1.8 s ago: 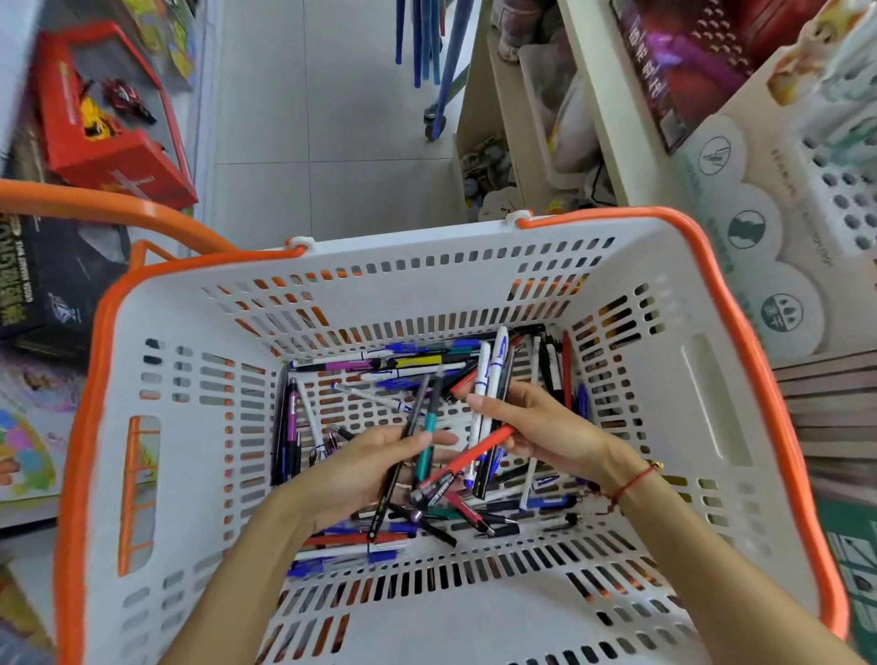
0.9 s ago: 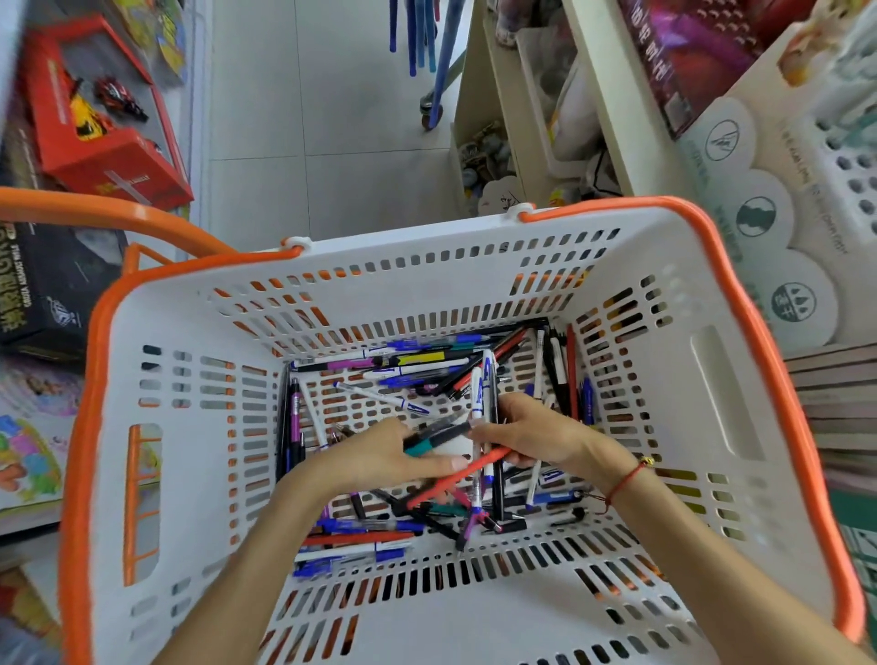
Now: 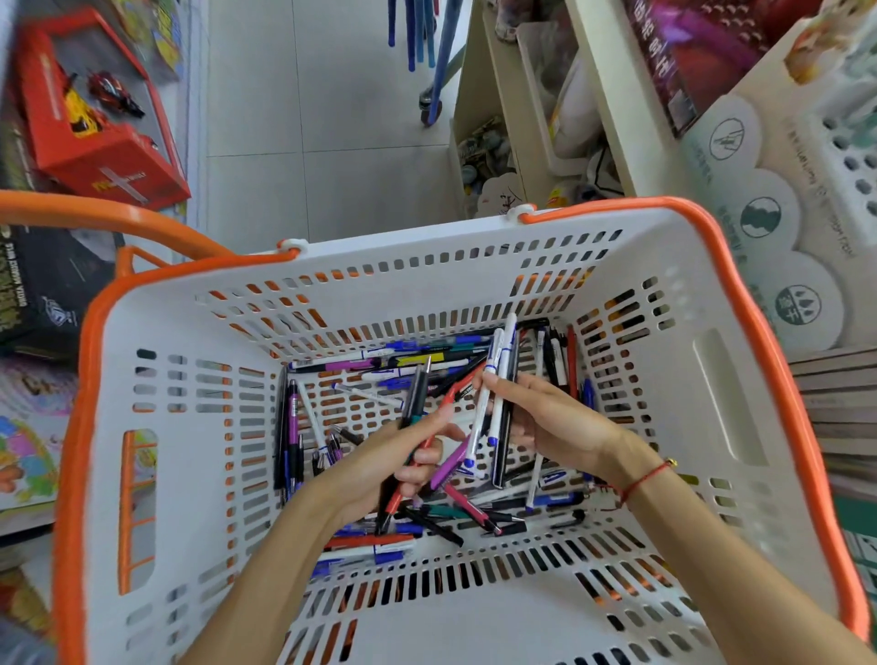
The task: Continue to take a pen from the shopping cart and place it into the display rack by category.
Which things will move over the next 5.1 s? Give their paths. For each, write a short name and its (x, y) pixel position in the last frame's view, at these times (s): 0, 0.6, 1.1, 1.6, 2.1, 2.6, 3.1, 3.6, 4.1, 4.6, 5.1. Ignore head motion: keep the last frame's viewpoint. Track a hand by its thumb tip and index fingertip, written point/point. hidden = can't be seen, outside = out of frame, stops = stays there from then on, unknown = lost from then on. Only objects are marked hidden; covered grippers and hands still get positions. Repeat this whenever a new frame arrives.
slim black pen: (504, 425) (494, 419) (485, 449) (489, 461) (571, 488) outside hidden outside hidden hidden hidden
white pen with blue clip: (502, 381) (500, 389) (465, 413) (450, 405) (500, 385) outside outside outside outside hidden hidden
white pen with blue clip: (482, 400) (485, 403) (460, 425) (447, 423) (494, 405) (850, 393) outside outside outside outside outside
purple and black pen: (454, 461) (402, 437) (404, 396) (412, 391) hidden hidden hidden hidden hidden hidden hidden
teal and black pen: (415, 411) (388, 419) (389, 389) (401, 386) (466, 365) (861, 296) outside outside outside outside outside
red-orange pen: (422, 450) (402, 439) (396, 396) (424, 376) (454, 354) (843, 269) outside outside outside outside outside
slim black pen: (397, 452) (383, 453) (385, 423) (393, 425) (459, 419) (812, 353) outside outside outside outside outside
left hand: (458, 411)/(464, 442) (420, 409)/(426, 438) (437, 362)/(449, 390) (452, 372)/(429, 414) (505, 343)/(504, 349) outside outside outside outside outside outside
right hand: (480, 378)/(476, 399) (479, 380)/(478, 398) (447, 411)/(434, 432) (441, 423)/(423, 444) (514, 412)/(517, 456) outside unknown

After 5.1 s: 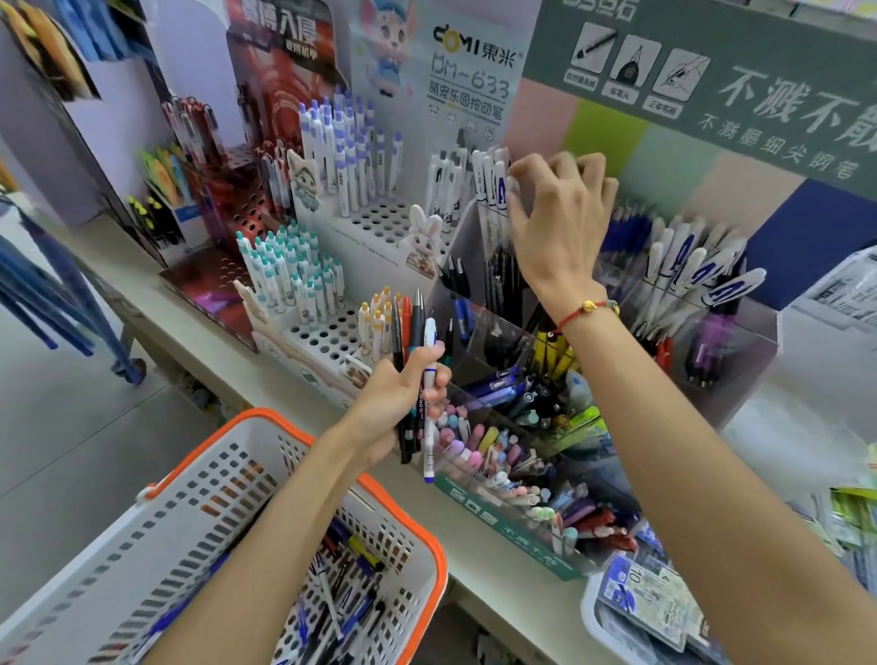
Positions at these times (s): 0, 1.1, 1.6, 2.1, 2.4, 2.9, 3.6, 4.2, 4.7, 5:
white pen with blue clip: (429, 400) (566, 167) (522, 207) (520, 222) hidden hidden hidden hidden hidden hidden
purple and black pen: hidden (430, 343) (430, 342) (473, 352) (582, 343) (719, 350) (847, 321) (726, 336) stops
teal and black pen: (417, 359) (416, 350) (413, 356) (444, 373) (467, 388) (466, 370) (526, 375) (587, 400) (598, 412) (579, 334)
red-orange pen: (407, 363) (399, 345) (400, 338) (431, 365) (450, 386) (453, 370) (509, 370) (571, 391) (565, 393) (434, 399)
slim black pen: (401, 384) (397, 373) (397, 373) (419, 393) (439, 407) (457, 408) (508, 409) (562, 419) (548, 436) (431, 416)
left hand: (448, 344)/(453, 350) (431, 321)/(451, 328) (429, 320)/(449, 322) (466, 341)/(482, 335) (490, 361)/(505, 359) (477, 359)/(478, 371) (537, 357)/(538, 373) (603, 384)/(611, 402) (599, 385)/(621, 413) (452, 362)/(473, 372)
right hand: (515, 184)/(521, 173) (602, 133)/(600, 120) (523, 182)/(533, 163) (504, 289)/(495, 292) (654, 307)/(645, 297) (818, 359)/(850, 357) outside (762, 291)/(762, 264) (643, 358)/(623, 359) (634, 317)/(631, 297)

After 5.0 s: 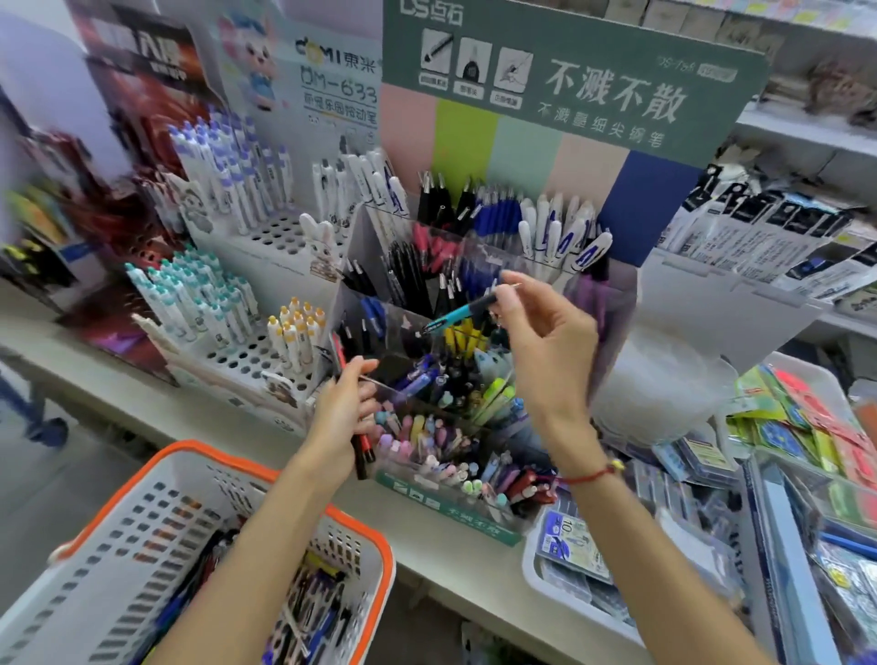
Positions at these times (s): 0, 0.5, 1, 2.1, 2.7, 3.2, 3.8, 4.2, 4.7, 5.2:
teal and black pen: (463, 313) (352, 355) hidden hidden hidden hidden hidden hidden hidden hidden
red-orange pen: (354, 398) (295, 435) (433, 372) (562, 339) (562, 339) (562, 339) hidden hidden hidden hidden
slim black pen: (349, 414) (280, 445) (385, 406) (405, 302) (413, 279) hidden hidden hidden hidden hidden
left hand: (363, 359)/(385, 366) (300, 407)/(300, 413) (412, 364)/(440, 362) (408, 322)/(407, 312) (370, 352)/(380, 289) (318, 364)/(331, 317) (128, 612)/(147, 577) outside outside outside
right hand: (506, 289)/(502, 272) (352, 335)/(364, 330) (473, 312)/(447, 328) (406, 303)/(409, 298) (411, 277)/(420, 274) (390, 314)/(390, 297) (210, 561)/(219, 565) (258, 649)/(252, 622) outside outside

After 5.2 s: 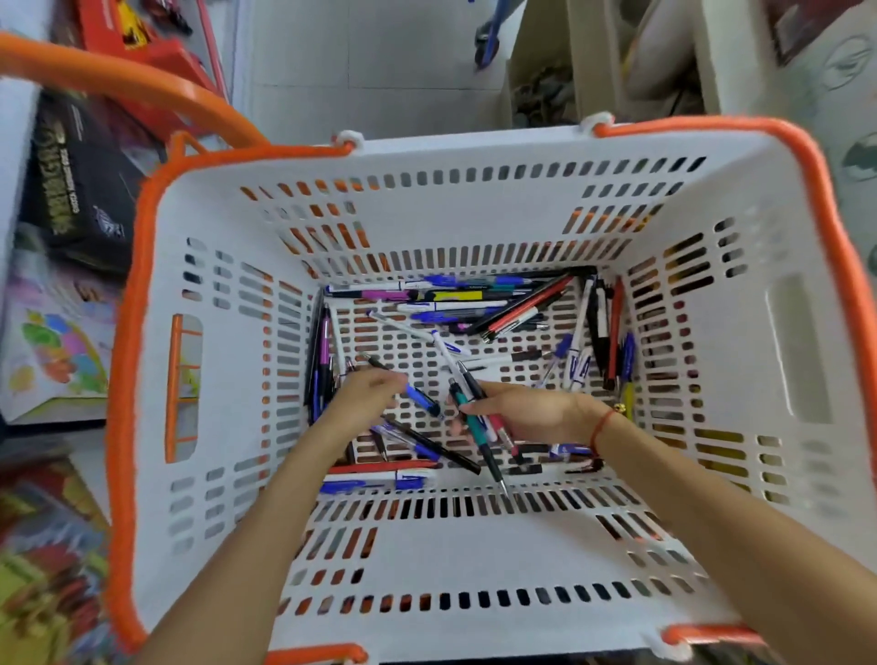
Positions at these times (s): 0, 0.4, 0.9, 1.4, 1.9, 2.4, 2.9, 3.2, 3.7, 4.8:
teal and black pen: (477, 433) (440, 439) (423, 373) (458, 386) (339, 301) (423, 351) (405, 338) (405, 347) (411, 331) outside
white pen with blue clip: (462, 384) (429, 368) (449, 377) (468, 328) (431, 350) (427, 363) (408, 355) (410, 351) (419, 335) outside
pink and black pen: (493, 418) (466, 429) (482, 417) (499, 383) (485, 400) (474, 361) (416, 361) (394, 364) (396, 363) outside
left hand: (407, 375)/(411, 377) (435, 349)/(441, 342) (399, 336)/(402, 330) (448, 442)/(469, 408) (358, 312)/(376, 327) (434, 356)/(449, 371) (421, 337)/(439, 342) (420, 347)/(431, 357) (431, 336)/(455, 329) outside
right hand: (457, 406)/(443, 407) (425, 395)/(404, 403) (445, 392)/(424, 409) (466, 337)/(444, 355) (450, 403)/(426, 404) (470, 316)/(448, 335) (416, 337)/(411, 356) (527, 458)/(525, 418) (519, 465)/(509, 449) outside

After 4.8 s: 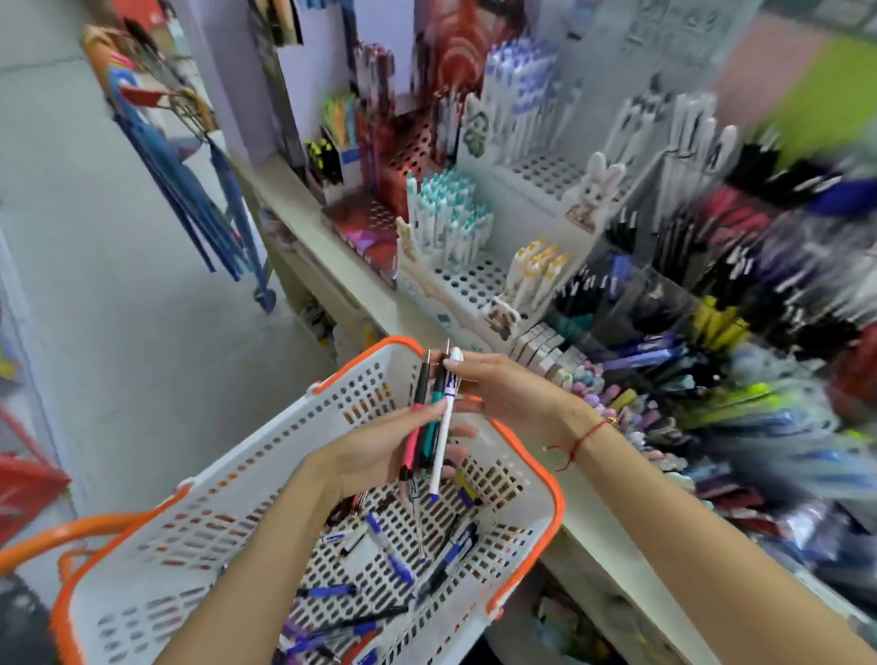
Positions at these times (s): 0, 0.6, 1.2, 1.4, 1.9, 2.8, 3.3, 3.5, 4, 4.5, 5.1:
teal and black pen: (434, 411) (619, 327) (667, 316) (657, 319) (719, 285) (758, 267) (626, 321) (602, 327) (706, 296) (593, 303) hidden
white pen with blue clip: (444, 422) (632, 330) (671, 329) (665, 330) (621, 308) (588, 287) (558, 307) (566, 312) (592, 302) (533, 298) (629, 308)
pink and black pen: (414, 428) (597, 334) (632, 327) (623, 330) (586, 307) (561, 310) (539, 324) (541, 330) (566, 325) (514, 316) (579, 340)
left hand: (447, 401)/(472, 411) (640, 331)/(649, 345) (680, 325)/(689, 342) (671, 329)/(676, 347) (623, 297)/(640, 319) (592, 285)/(614, 290) (574, 300)/(591, 305) (583, 309)/(601, 311) (604, 296)/(621, 294) (547, 296)/(560, 292) (625, 327)/(643, 320)
right hand: (441, 364)/(418, 364) (644, 302)/(636, 296) (695, 295)/(690, 284) (685, 297)/(682, 284) (790, 279)/(797, 266) (837, 264)/(847, 251) (680, 286)/(693, 272) (647, 292)/(658, 279) (787, 277)/(809, 276) (601, 277)/(610, 280) (678, 260)/(676, 256)

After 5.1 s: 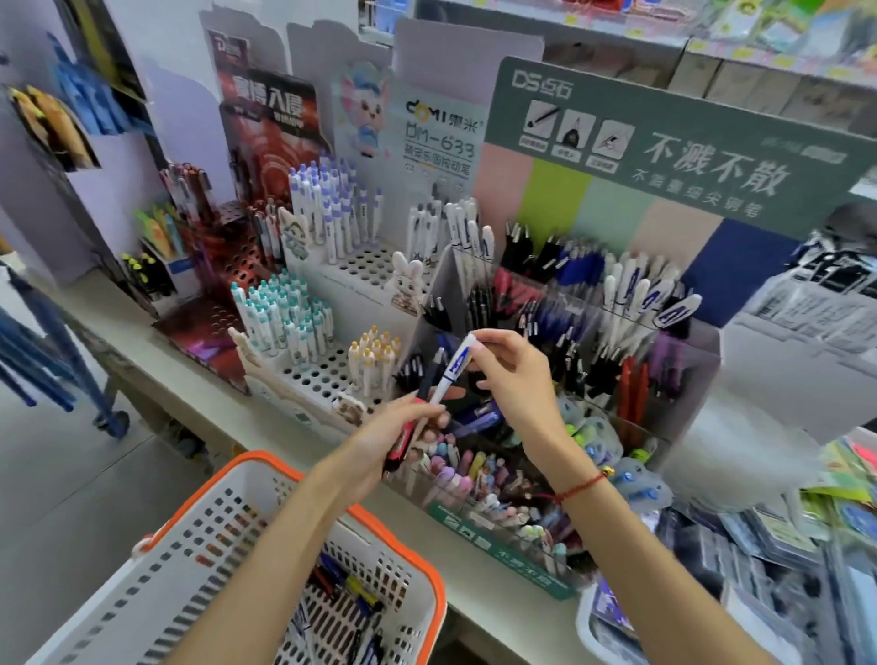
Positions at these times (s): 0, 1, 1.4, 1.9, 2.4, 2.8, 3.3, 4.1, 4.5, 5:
white pen with blue clip: (444, 387) (725, 259) (672, 304) hidden hidden hidden hidden hidden hidden hidden
pink and black pen: (410, 425) (475, 388) (480, 398) (489, 396) (519, 348) (565, 301) (623, 254) (534, 270) (523, 281) hidden
left hand: (445, 405)/(463, 393) (498, 400)/(523, 388) (507, 398)/(529, 394) (493, 384)/(518, 394) (469, 362)/(484, 356) (431, 349)/(451, 346) (453, 377)/(478, 331) (471, 325)/(469, 275) (448, 351)/(461, 295) (307, 437)/(316, 421)
right hand: (470, 340)/(467, 336) (766, 222)/(791, 221) (661, 277)/(671, 290) (520, 339)/(507, 341) (571, 315)/(588, 310) (629, 283)/(643, 290) (690, 238)/(715, 247) (532, 229)/(537, 230) (544, 242)/(547, 221) (370, 419)/(362, 417)

